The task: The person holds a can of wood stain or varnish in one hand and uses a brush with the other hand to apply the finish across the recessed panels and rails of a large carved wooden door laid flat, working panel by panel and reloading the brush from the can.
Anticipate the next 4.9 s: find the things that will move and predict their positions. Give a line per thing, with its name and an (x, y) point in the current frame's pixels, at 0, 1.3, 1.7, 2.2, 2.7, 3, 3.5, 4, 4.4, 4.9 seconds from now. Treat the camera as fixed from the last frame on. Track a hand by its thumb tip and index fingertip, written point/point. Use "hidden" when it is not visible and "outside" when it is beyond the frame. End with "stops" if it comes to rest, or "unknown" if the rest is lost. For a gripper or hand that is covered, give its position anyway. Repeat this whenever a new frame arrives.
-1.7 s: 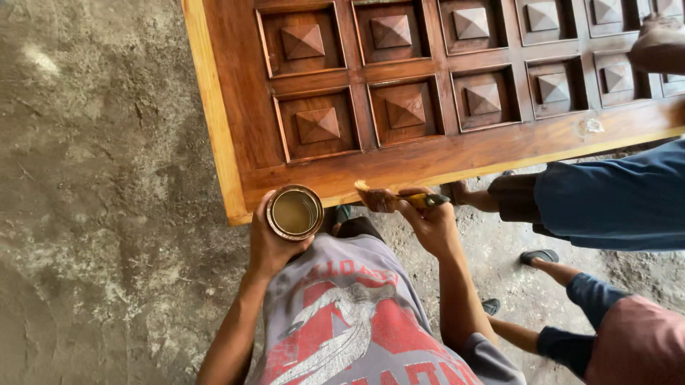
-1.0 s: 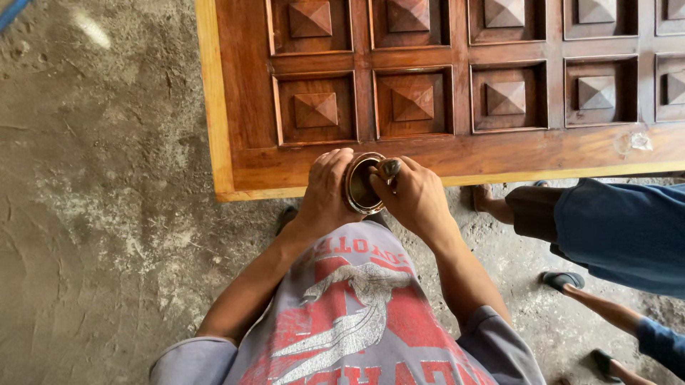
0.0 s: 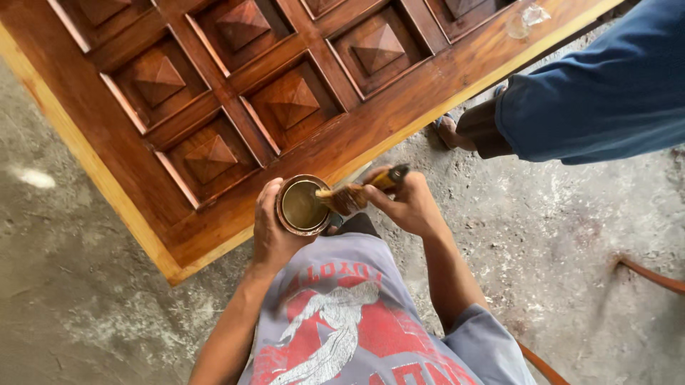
orange varnish can: (304, 205) (202, 250) (143, 311) (150, 325) (118, 339) (87, 350) (73, 354) (76, 355) (91, 352) (140, 322)
paintbrush with yellow and black handle: (362, 190) (335, 243) (289, 241) (282, 244) (246, 266) (242, 272) (182, 303) (201, 303) (248, 265) (323, 218)
left hand: (320, 224)/(274, 186) (217, 287)/(166, 228) (161, 341)/(109, 291) (166, 361)/(114, 309) (132, 374)/(83, 323) outside/(51, 334) outside/(33, 341) outside/(38, 340) (102, 383)/(59, 333) (152, 355)/(103, 303)
right hand: (367, 190)/(367, 186) (342, 252)/(346, 243) (289, 253)/(295, 247) (281, 255)/(286, 251) (246, 274)/(250, 271) (230, 291)/(237, 288) (194, 310)/(200, 305) (210, 310)/(214, 306) (252, 270)/(253, 268) (316, 230)/(318, 227)

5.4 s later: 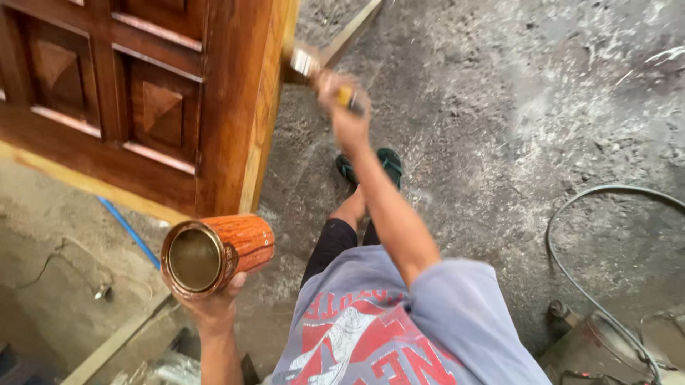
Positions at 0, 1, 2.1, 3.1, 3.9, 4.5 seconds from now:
orange varnish can: (217, 252) (195, 131) (211, 95) (222, 47) (220, 70) (268, 89)
paintbrush with yellow and black handle: (322, 78) outside outside outside outside outside
left hand: (249, 278)/(170, 249) (237, 161)/(141, 125) (258, 127)/(142, 90) (264, 65)/(159, 52) (279, 79)/(175, 72) (311, 103)/(211, 88)
right hand: (324, 98)/(324, 93) outside outside outside outside outside

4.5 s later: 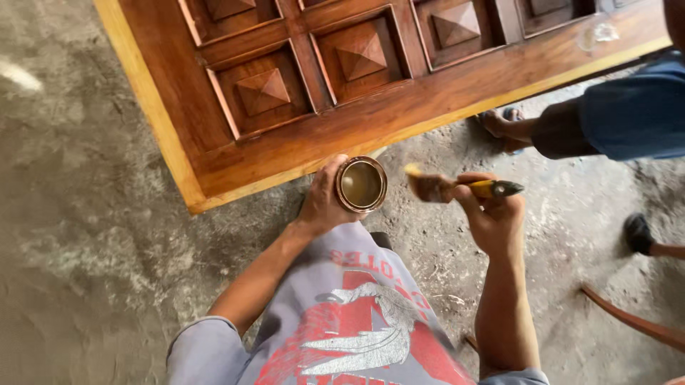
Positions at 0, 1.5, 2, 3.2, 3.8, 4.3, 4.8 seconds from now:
orange varnish can: (361, 184) (473, 166) (534, 147) (487, 126) (483, 120) (480, 106) (501, 90)
paintbrush with yellow and black handle: (460, 188) (526, 190) (604, 125) (488, 139) (528, 120) (585, 107) hidden
left hand: (365, 206)/(342, 157) (469, 188)/(478, 134) (534, 181)/(533, 114) (489, 159)/(482, 91) (484, 156)/(477, 86) (486, 139)/(470, 71) (506, 126)/(493, 54)
right hand: (455, 188)/(457, 178) (536, 189)/(533, 186) (610, 135)/(609, 131) (487, 147)/(490, 144) (523, 135)/(531, 131) (589, 110)/(593, 107) unknown

